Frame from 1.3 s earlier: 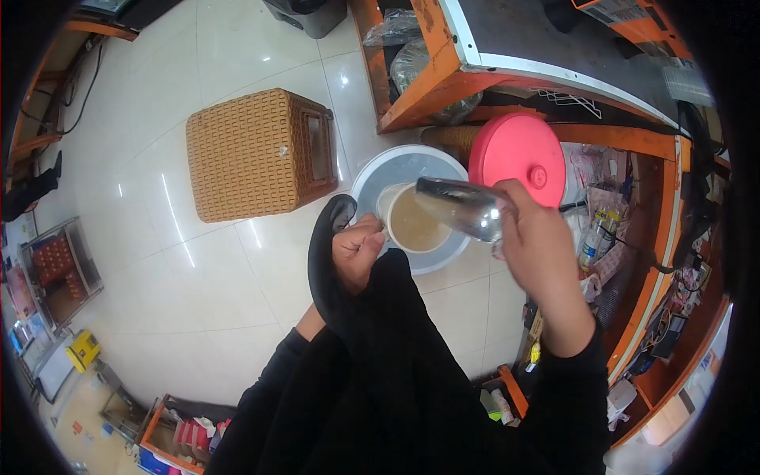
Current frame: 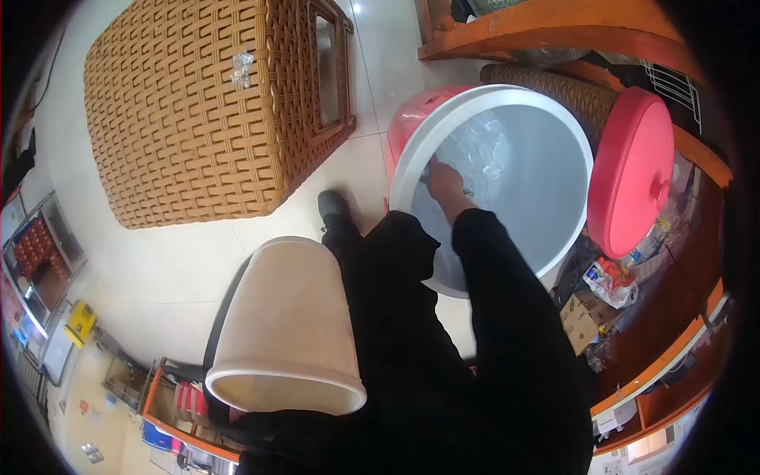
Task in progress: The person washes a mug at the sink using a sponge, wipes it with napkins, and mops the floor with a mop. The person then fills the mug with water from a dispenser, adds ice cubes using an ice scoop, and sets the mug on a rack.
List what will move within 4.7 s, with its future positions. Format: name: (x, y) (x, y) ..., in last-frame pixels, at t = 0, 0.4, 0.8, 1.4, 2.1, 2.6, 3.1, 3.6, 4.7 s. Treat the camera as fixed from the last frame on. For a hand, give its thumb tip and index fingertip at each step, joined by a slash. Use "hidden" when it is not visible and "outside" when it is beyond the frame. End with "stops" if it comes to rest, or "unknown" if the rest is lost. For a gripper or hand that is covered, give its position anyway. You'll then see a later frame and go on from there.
metal ice scoop: (427, 171) (432, 204) hidden hidden hidden hidden hidden hidden hidden
round pink lid: (632, 172) (632, 172) (632, 172) (632, 172) (632, 172) (632, 172) (644, 254) (623, 318) hidden
right hand: (436, 167)/(436, 162) (434, 195)/(430, 185) (615, 314)/(607, 278) unknown

